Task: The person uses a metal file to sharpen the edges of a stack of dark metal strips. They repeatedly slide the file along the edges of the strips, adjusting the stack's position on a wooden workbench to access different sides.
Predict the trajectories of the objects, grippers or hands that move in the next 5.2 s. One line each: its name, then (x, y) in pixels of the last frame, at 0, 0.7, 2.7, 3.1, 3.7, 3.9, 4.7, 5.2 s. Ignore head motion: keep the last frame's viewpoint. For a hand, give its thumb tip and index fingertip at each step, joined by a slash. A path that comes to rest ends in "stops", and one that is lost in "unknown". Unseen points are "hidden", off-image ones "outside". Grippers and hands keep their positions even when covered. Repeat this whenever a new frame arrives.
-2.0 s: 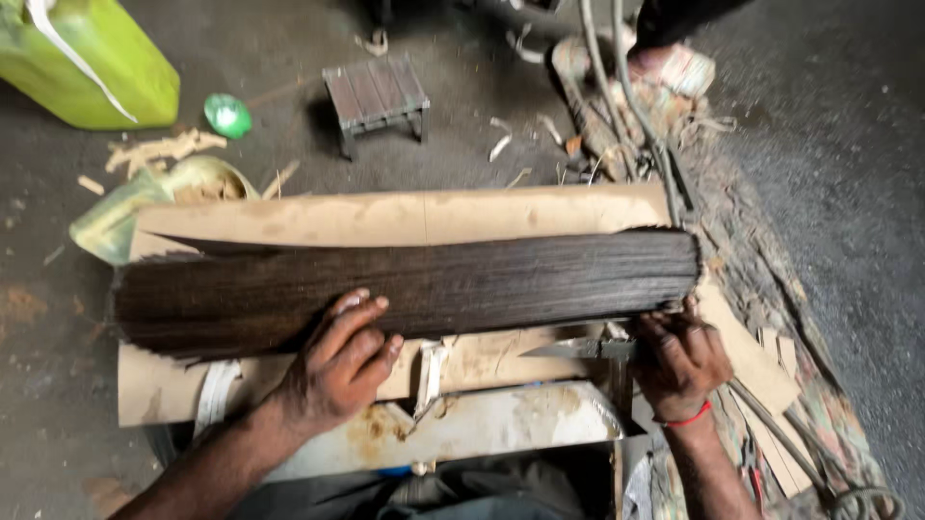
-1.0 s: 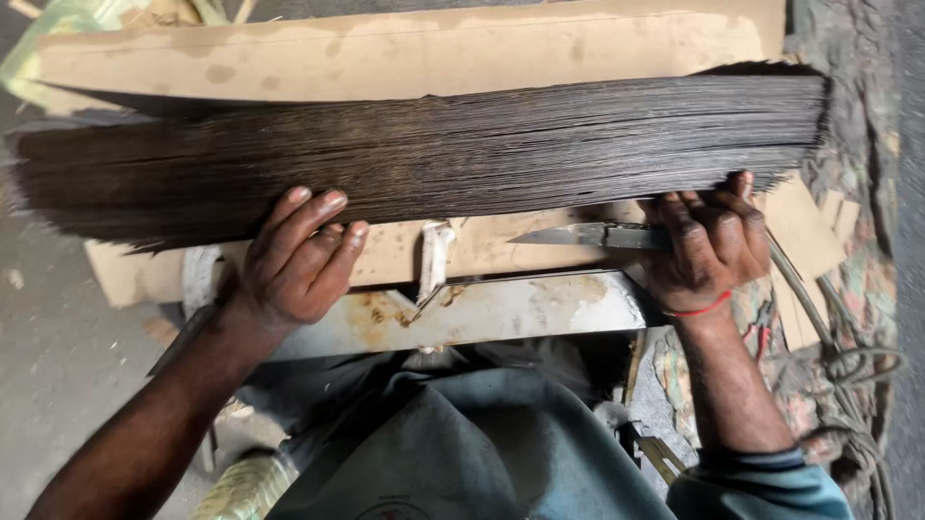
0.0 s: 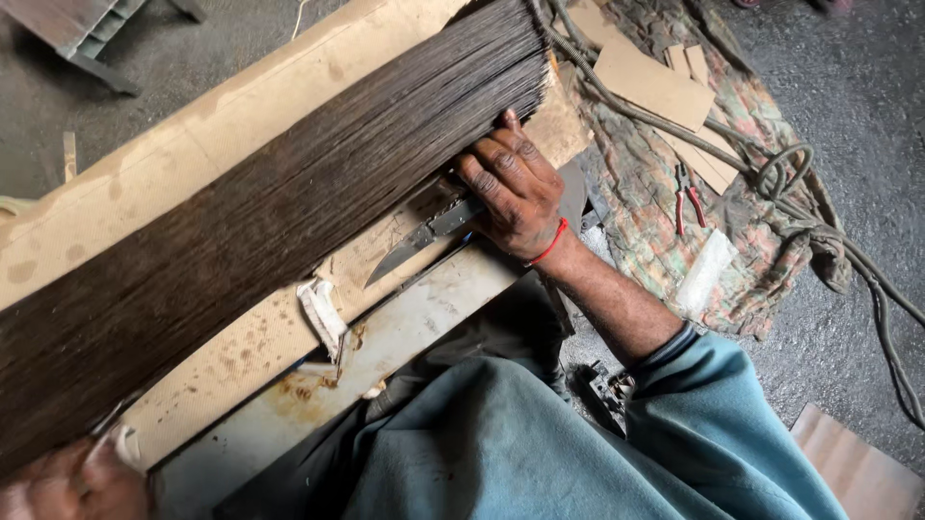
flat metal knife-like file: (434, 231) (500, 209) hidden hidden hidden hidden hidden hidden
thin V-notched steel strip: (347, 376) (347, 376) (347, 376) (347, 376) (359, 372) (369, 360) (229, 380) (77, 401)
left hand: (118, 418)/(87, 425) (92, 419)/(96, 422) unknown
right hand: (452, 192)/(461, 158) (507, 143)/(499, 133) (204, 348)/(164, 366) (319, 329)/(305, 341) (404, 372)/(340, 336) (409, 368)/(351, 326) (246, 384)/(208, 383) (110, 424)/(79, 415)

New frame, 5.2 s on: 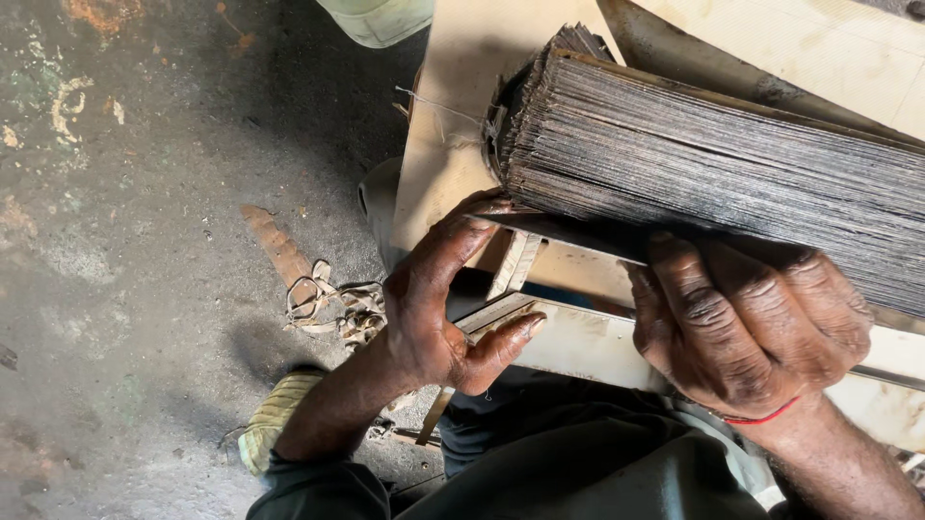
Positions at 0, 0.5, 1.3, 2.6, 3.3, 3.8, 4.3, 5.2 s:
thin V-notched steel strip: (824, 289) (811, 295) (780, 293) (678, 265) (726, 261) (705, 270) hidden hidden
thin V-notched steel strip: (860, 402) (860, 402) (860, 402) (860, 402) (860, 402) (860, 402) (860, 402) (776, 451)
left hand: (525, 318)/(476, 222) (531, 309)/(486, 234) (484, 279)/(439, 193) (425, 194)/(389, 168) (589, 241)/(612, 235) (606, 252)/(626, 236) (632, 236)/(611, 252) (602, 380)/(662, 339)
right hand: (645, 266)/(662, 241) (630, 259)/(639, 242) (608, 251)/(598, 210) (885, 327)/outside outside (921, 334)/(919, 335) outside (720, 419)/(724, 385)

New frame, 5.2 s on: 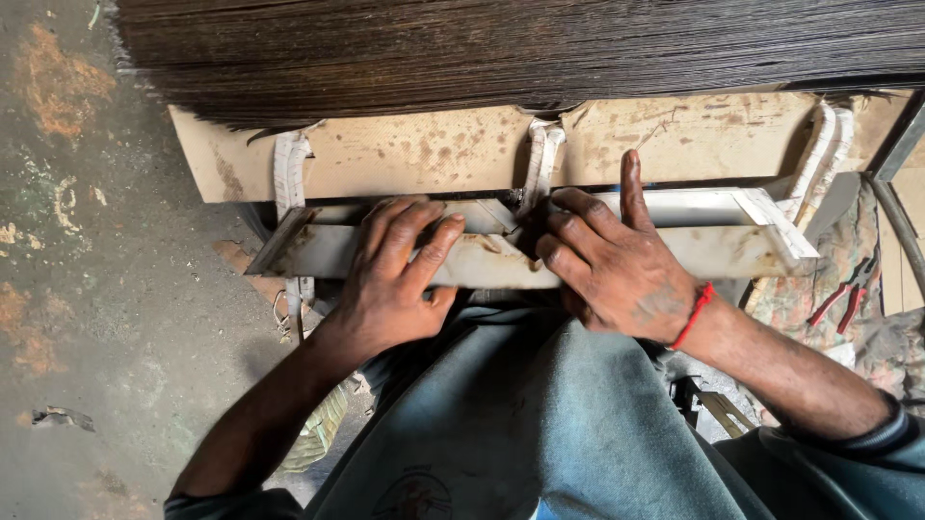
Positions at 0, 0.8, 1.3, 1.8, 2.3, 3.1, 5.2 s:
thin V-notched steel strip: (528, 266) (669, 114) (723, 119) (659, 171) (642, 159) (786, 79) (535, 119)
left hand: (441, 273)/(455, 212) (735, 146)/(777, 98) (766, 137)/(768, 120) (722, 184)/(715, 177) (731, 162)/(728, 147) (901, 71)/(912, 43) (499, 100)/(511, 105)
right hand: (565, 279)/(546, 242) (877, 190)/(896, 186) (890, 102)/outside (871, 113)/outside (884, 103)/outside (873, 116)/(907, 116) (889, 103)/(890, 88)

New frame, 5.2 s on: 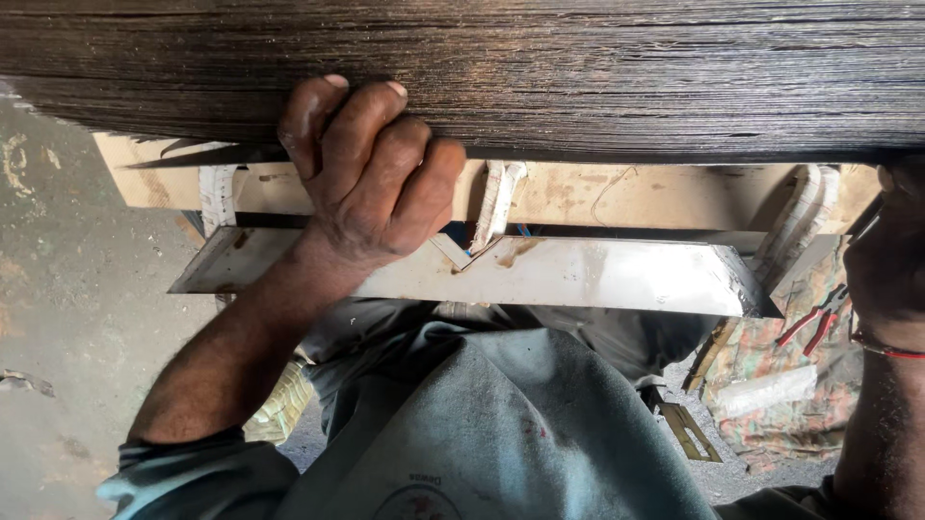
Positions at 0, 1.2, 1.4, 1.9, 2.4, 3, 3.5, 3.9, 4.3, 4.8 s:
thin V-notched steel strip: (470, 280) (470, 280) (470, 280) (470, 280) (467, 276) (474, 273) (471, 323) (436, 232) (341, 217) (216, 162)
left hand: (445, 132)/(458, 141) (402, 151)/(421, 147) (388, 142)/(407, 132) (421, 246)/(423, 188) (412, 278)/(416, 226) (440, 279)/(453, 245) (422, 347)/(443, 294) (168, 240)/(148, 231) (180, 221)/(123, 177) (201, 235)/(42, 143)
right hand: (880, 172)/(883, 158) (856, 137)/(823, 213) (815, 174)/(818, 178) (515, 306)/(484, 222) (508, 303)/(499, 255) (502, 300)/(486, 248) (543, 339)/(517, 286) (619, 232)/(564, 213) (335, 214)/(295, 193) (218, 158)/(199, 134)

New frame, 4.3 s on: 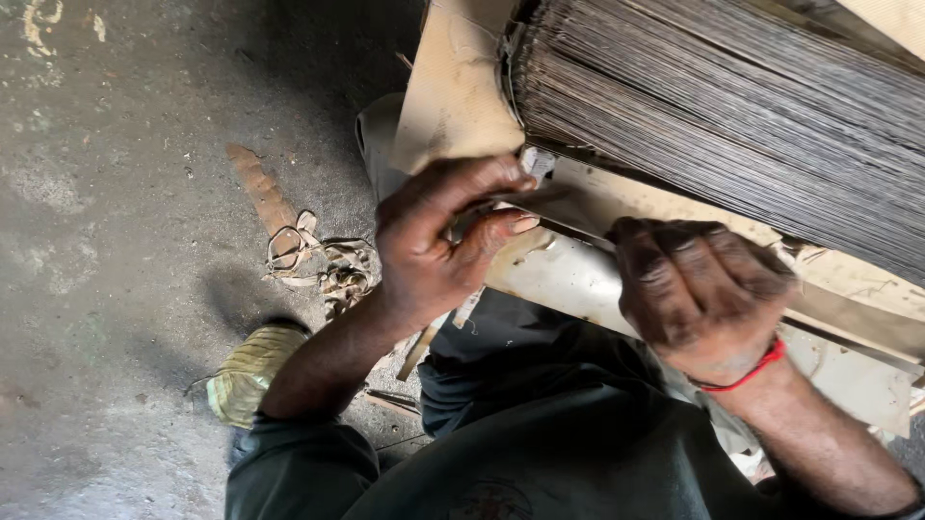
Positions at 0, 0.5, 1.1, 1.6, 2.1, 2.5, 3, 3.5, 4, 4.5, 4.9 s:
thin V-notched steel strip: (795, 296) (780, 228) (758, 210) (744, 189) (760, 195) (750, 200) (806, 205) (796, 186) (800, 206) (793, 214) (766, 261)
left hand: (518, 221)/(512, 168) (535, 241)/(463, 111) (536, 243)/(490, 154) (529, 216)/(433, 85) (546, 226)/(478, 116) (537, 236)/(471, 129) (524, 218)/(443, 107) (531, 225)/(475, 122) (522, 212)/(453, 117) (495, 173)/(422, 84) (451, 128)/(447, 79)
right hand: (645, 256)/(640, 232) (651, 194)/(666, 173) (625, 175)/(630, 153) (612, 150)/(637, 119) (637, 166)/(657, 139) (633, 160)/(625, 135) (615, 144)/(628, 109) (612, 127)/(627, 104) (630, 146)/(628, 123) (636, 155)/(602, 109) (790, 277)/(813, 269)

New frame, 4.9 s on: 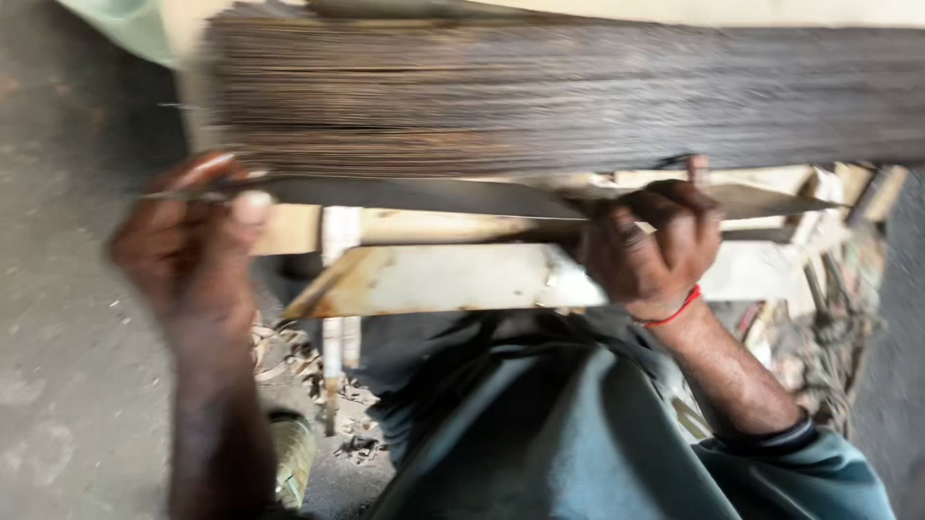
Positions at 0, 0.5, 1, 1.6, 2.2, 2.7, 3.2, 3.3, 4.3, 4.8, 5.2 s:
thin V-notched steel strip: (556, 207) (570, 190) (581, 187) (611, 187) (618, 185) (599, 182) (572, 182) (573, 180) hidden hidden hidden
thin V-notched steel strip: (556, 285) (556, 285) (556, 285) (556, 285) (556, 285) (556, 285) (556, 285) (556, 285) (556, 285) (573, 288) (596, 328)
left hand: (246, 204)/(221, 165) (209, 221)/(209, 222) (328, 166)/(241, 141) (586, 174)/(593, 181) (587, 175)/(594, 175) (582, 177)/(582, 181) (367, 206)/(331, 230) (374, 206)/(335, 232) (433, 172)/(398, 184) (494, 289)/(505, 226) (523, 321)/(539, 288)
right hand: (614, 204)/(612, 193) (708, 188)/(753, 183) (683, 185)/(721, 169) (717, 183)/(724, 182) (682, 191)/(715, 185) (673, 178)/(690, 180) (703, 184)/(718, 179) (708, 183)/(724, 179) (689, 232)/(701, 233) (608, 309)/(599, 257) (611, 327)/(617, 303)

